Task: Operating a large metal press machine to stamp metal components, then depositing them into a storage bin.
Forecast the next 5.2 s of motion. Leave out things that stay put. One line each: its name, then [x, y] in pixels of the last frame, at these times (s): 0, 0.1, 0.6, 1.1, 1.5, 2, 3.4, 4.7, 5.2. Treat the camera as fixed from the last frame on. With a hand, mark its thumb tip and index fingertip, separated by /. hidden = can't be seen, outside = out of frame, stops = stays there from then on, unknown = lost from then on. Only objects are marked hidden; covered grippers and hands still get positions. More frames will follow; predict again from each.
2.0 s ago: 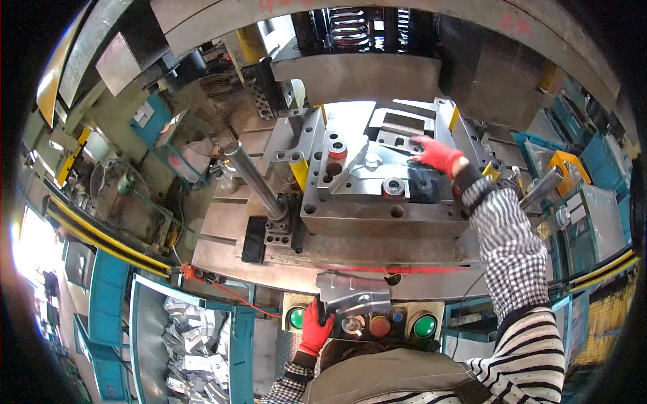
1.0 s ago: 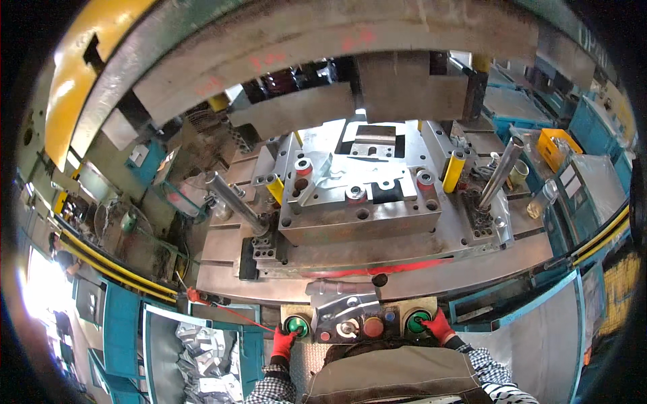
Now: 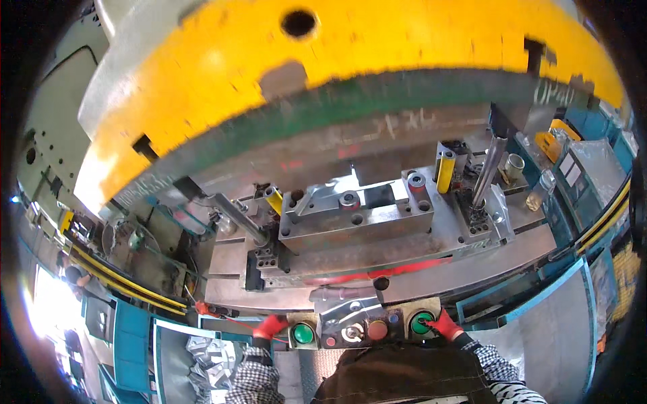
stamped metal bracket: [339, 192] [339, 192] [348, 180] [325, 252] [356, 306] [349, 305] stops
stamped metal bracket: [498, 213] [498, 213] [498, 213] [498, 213] [501, 205] [519, 230] [347, 187] stops
left hand: [291, 322]/[286, 323] [281, 278]/[279, 276] [326, 171]/[316, 160] [273, 259]/[273, 246] [331, 322]/[321, 313] [330, 326]/[316, 313] [316, 334]/[295, 320] [304, 338]/[288, 329] [295, 321]/[288, 314]
right hand: [425, 323]/[431, 305] [425, 324]/[429, 305] [481, 303]/[484, 297] [500, 219]/[509, 210] [507, 220]/[514, 223] [549, 245]/[546, 238] [425, 277]/[416, 268] [422, 329]/[437, 307] [423, 327]/[434, 306]

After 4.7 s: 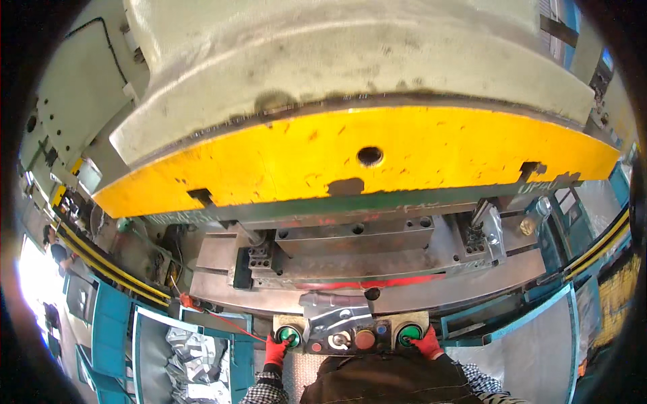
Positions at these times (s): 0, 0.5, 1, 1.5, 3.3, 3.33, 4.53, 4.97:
stamped metal bracket: [349, 194] [349, 194] [350, 189] [329, 205] [341, 311] [340, 311] [324, 341] outside
stamped metal bracket: [492, 232] [492, 232] [492, 232] [492, 232] [347, 189] [347, 190] hidden hidden
left hand: [288, 340]/[273, 330] [282, 324]/[275, 315] [324, 178]/[315, 165] [268, 216]/[269, 195] [321, 331]/[304, 316] [321, 331]/[305, 316] [310, 360]/[294, 344] outside
right hand: [407, 341]/[423, 320] [409, 339]/[421, 320] [441, 329]/[447, 320] [497, 249]/[510, 244] [376, 183]/[376, 178] [375, 183]/[376, 178] [375, 319]/[371, 308] [307, 378]/[300, 368]

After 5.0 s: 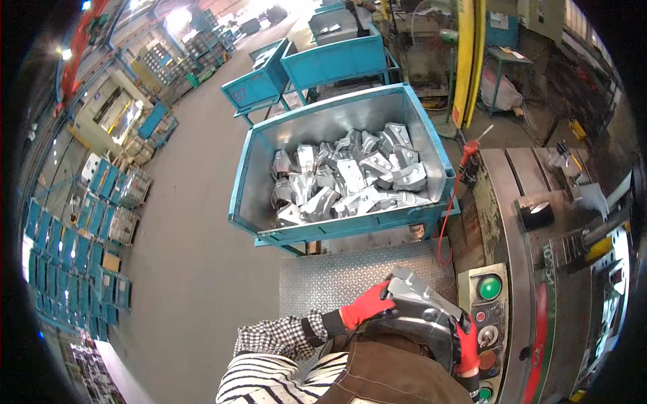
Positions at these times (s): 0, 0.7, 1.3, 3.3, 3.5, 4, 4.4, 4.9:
stamped metal bracket: [425, 306] [330, 193] [322, 167] [319, 170] [319, 170] hidden hidden hidden
left hand: [394, 304]/[400, 283] [323, 212]/[318, 210] [311, 171]/[307, 172] [387, 262]/[387, 259] [347, 267]/[343, 266] [370, 273]/[368, 272] [460, 264]/[465, 254] [460, 267]/[467, 252]
right hand: [454, 321]/[461, 308] [449, 150]/[465, 132] [456, 170]/[463, 161] [423, 349]/[426, 344] [420, 395]/[420, 393] outside outside [468, 391]/[478, 396]

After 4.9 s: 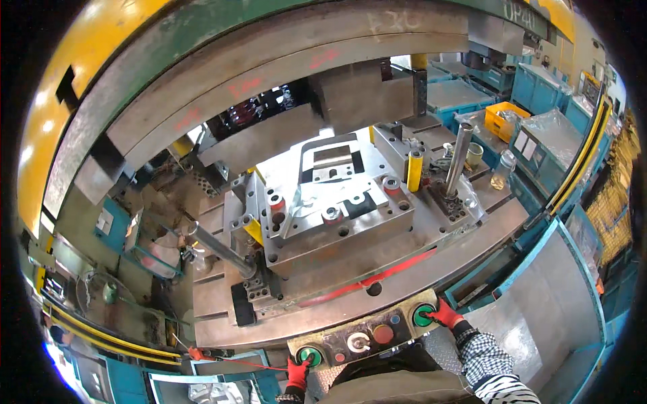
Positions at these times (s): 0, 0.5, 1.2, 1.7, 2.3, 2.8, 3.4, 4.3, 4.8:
stamped metal bracket: [329, 198] [329, 198] [329, 198] [329, 198] [325, 194] [303, 274] [343, 314] [346, 320] [346, 320]
stamped metal bracket: [470, 199] [470, 199] [470, 199] [470, 199] [470, 199] [470, 199] [481, 201] [334, 189] [325, 199]
left hand: [307, 360]/[292, 353] [296, 363]/[280, 353] [293, 357]/[281, 351] [279, 326]/[276, 323] [294, 192]/[283, 180] [248, 295]/[240, 276] [317, 336]/[308, 321] [308, 361]/[283, 357] [291, 381]/[274, 380]
right hand: [425, 316]/[429, 296] [417, 318]/[427, 302] [413, 317]/[428, 303] [421, 315]/[426, 295] [469, 292]/[475, 286] [472, 209]/[479, 207] [500, 197]/[497, 195] [369, 164]/[362, 164] [355, 182]/[348, 178]

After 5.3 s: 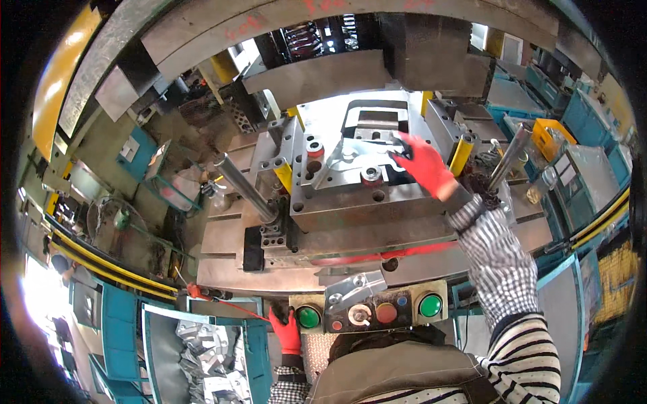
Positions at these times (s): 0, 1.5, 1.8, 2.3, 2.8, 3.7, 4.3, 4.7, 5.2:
stamped metal bracket: [362, 162] [362, 162] [362, 162] [362, 162] [358, 151] [354, 288] stops
stamped metal bracket: hidden [505, 201] [505, 201] [505, 201] [505, 201] [508, 196] [520, 252] [397, 145] [368, 160]
left hand: [293, 313]/[272, 307] [306, 321]/[288, 311] [304, 321]/[290, 313] [316, 186]/[304, 176] [337, 136]/[328, 122] [329, 301]/[316, 293] [328, 293]/[321, 285] [327, 297]/[318, 286] [286, 330]/[273, 323]
right hand: [397, 157]/[402, 141] [436, 307]/[447, 292] [433, 306]/[442, 292] [436, 305]/[442, 291] [489, 291]/[490, 287] [517, 204]/[521, 202] [538, 261]/[538, 248] [451, 145]/[439, 137] [395, 146]/[391, 139]

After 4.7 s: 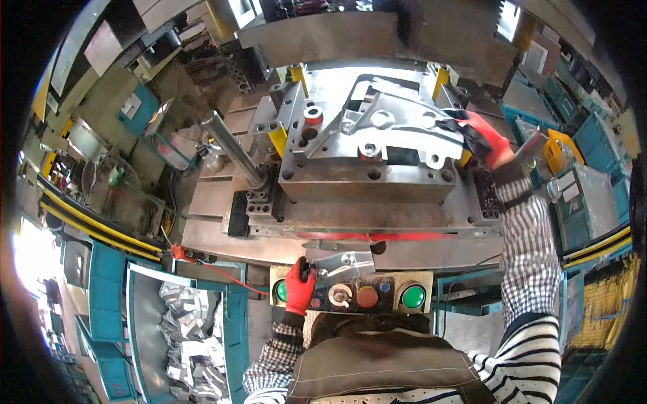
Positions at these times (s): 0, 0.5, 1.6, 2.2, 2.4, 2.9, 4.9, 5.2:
stamped metal bracket: [402, 123] [370, 135] [366, 132] [366, 132] [366, 132] [366, 132] [341, 266] [338, 269]
stamped metal bracket: hidden hidden [506, 202] [506, 202] [506, 202] [506, 202] [430, 151] [381, 124]
left hand: [310, 272]/[302, 260] [264, 302]/[252, 293] [286, 293]/[269, 284] [284, 293]/[269, 282] [281, 294]/[270, 283] [327, 126]/[316, 108] [311, 266]/[298, 259] [284, 275]/[265, 266]
right hand: [460, 134]/[448, 122] [400, 126]/[397, 118] [413, 295]/[429, 275] [411, 294]/[427, 276] [411, 295]/[425, 277] [421, 291]/[432, 278] [489, 164]/[475, 148] [421, 122]/[412, 117]

